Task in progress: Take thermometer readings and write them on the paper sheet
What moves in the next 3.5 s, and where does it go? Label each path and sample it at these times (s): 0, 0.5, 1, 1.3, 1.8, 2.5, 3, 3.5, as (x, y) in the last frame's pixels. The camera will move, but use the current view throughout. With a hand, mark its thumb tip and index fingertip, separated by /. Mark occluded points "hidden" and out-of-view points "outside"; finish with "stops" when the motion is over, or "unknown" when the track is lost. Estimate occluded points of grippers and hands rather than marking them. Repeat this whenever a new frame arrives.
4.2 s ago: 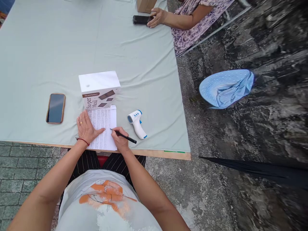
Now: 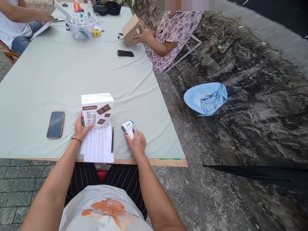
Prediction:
black pen: (113, 140) (115, 141) (125, 152) (124, 151) (121, 149) stops
left hand: (94, 125)/(84, 113) (93, 127)/(88, 117) (100, 140)/(87, 126) (100, 140)/(90, 128) (100, 141)/(93, 133) stops
right hand: (127, 134)/(133, 129) (113, 134)/(113, 129) (118, 141)/(115, 137) (112, 145)/(111, 143) (111, 145)/(109, 146) stops

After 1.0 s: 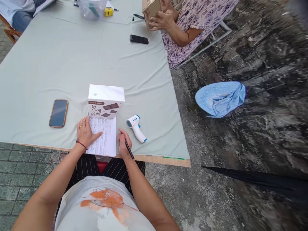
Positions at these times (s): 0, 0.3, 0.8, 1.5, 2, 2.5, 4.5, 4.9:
black pen: (127, 146) (126, 145) (124, 143) (123, 143) (123, 143) (123, 143) (115, 132) (115, 132)
white and blue infrared thermometer: (136, 128) (136, 128) (136, 128) (136, 128) (136, 128) (136, 128) (133, 122) (114, 100)
left hand: (102, 131)/(90, 116) (102, 132)/(92, 119) (102, 133)/(95, 124) stops
right hand: (121, 135)/(117, 130) (114, 138)/(114, 136) (113, 137)/(111, 139) (113, 138)/(111, 139) (113, 138)/(112, 139) (114, 138)/(112, 138) (130, 127)/(132, 124) (115, 103)/(108, 108)

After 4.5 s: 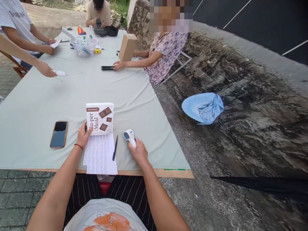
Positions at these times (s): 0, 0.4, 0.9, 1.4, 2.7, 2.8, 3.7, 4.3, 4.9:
black pen: (115, 148) (115, 148) (115, 148) (115, 148) (115, 148) (115, 148) (119, 150) (128, 157) (126, 159)
white and blue infrared thermometer: (131, 138) (110, 120) (108, 119) (107, 119) (142, 136) (138, 135) (139, 143) stops
right hand: (129, 142)/(131, 139) (112, 121)/(106, 126) (108, 119)/(103, 123) (107, 119)/(102, 122) (139, 140)/(134, 136) (136, 140)/(135, 135) (118, 143)/(119, 138) (121, 152)/(120, 148) (114, 155)/(115, 157)

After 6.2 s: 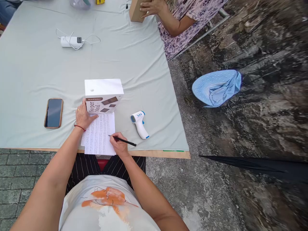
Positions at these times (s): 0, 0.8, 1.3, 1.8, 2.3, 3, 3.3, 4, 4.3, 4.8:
black pen: (123, 140) (123, 141) (124, 140) (124, 143) (114, 131) (116, 130) stops
white and blue infrared thermometer: (140, 124) (140, 124) (140, 124) (140, 124) (140, 124) (131, 117) (109, 114) (105, 114) (105, 114) (109, 115)
white Super Meal box: (103, 96) (103, 96) (103, 96) (103, 95) (99, 97) (99, 97) (98, 96) (99, 97) (99, 96) (96, 95)
left hand: (96, 116)/(89, 102) (96, 116)/(89, 101) (96, 116)/(89, 101) (96, 111)/(87, 99) (87, 105)/(82, 99) (87, 106)/(87, 103) stops
right hand: (112, 137)/(112, 139) (112, 137)/(113, 138) (113, 136)/(113, 138) (115, 135)/(113, 135) (116, 126)/(109, 119) (126, 122)/(129, 119) (107, 117)/(105, 118) (102, 117)/(103, 112) (102, 117)/(104, 113) (106, 118)/(104, 117)

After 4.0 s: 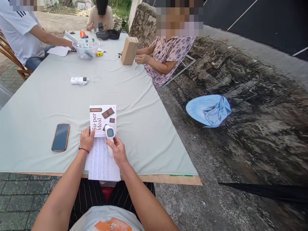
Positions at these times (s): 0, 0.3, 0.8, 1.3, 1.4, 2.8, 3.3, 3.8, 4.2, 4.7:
black pen: (121, 152) (121, 152) (121, 152) (121, 152) (121, 152) hidden (133, 165) (128, 164) stops
white and blue infrared thermometer: (110, 137) (109, 137) (113, 138) (145, 144) (147, 145) (142, 146) stops
white Super Meal box: (103, 121) (103, 121) (101, 119) (100, 118) (100, 119) (110, 124) stops
left hand: (93, 130)/(92, 126) (93, 130)/(92, 126) (92, 129)/(92, 127) (92, 128)/(92, 127) (92, 128)/(92, 127) (99, 137)/(95, 126) (103, 140)/(96, 127) stops
right hand: (107, 140)/(107, 135) (107, 140)/(108, 135) (110, 140)/(109, 140) (138, 147)/(135, 142) (140, 147)/(137, 142) unknown

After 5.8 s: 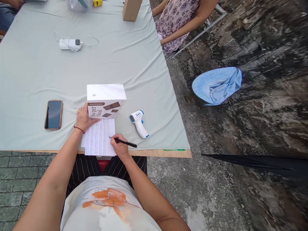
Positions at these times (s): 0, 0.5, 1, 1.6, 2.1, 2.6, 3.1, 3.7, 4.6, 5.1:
black pen: (123, 142) (124, 142) (116, 129) (114, 130) (114, 130) (114, 130) (114, 130) (114, 130) (114, 127) (132, 143)
white and blue infrared thermometer: (139, 123) (139, 123) (139, 123) (127, 112) (108, 102) (109, 103) (114, 107) (139, 122) (139, 125) (139, 125)
white Super Meal box: (106, 101) (106, 101) (101, 99) (99, 100) (99, 100) (99, 100) (98, 100) (96, 98) (105, 100) (109, 100)
left hand: (99, 120)/(91, 104) (99, 119)/(91, 105) (91, 110)/(87, 102) (89, 110)/(87, 104) (89, 110)/(87, 105) (89, 110)/(87, 105) (89, 109)/(87, 105) (89, 108)/(87, 105) (97, 115)/(91, 105) (99, 115)/(93, 106)
right hand: (113, 138)/(113, 140) (114, 138)/(114, 139) (122, 127)/(115, 119) (123, 113)/(122, 116) (105, 105)/(105, 101) (105, 106)/(109, 99) (108, 110)/(108, 109) (131, 126)/(129, 119) (113, 126)/(114, 121) (125, 138)/(126, 135)

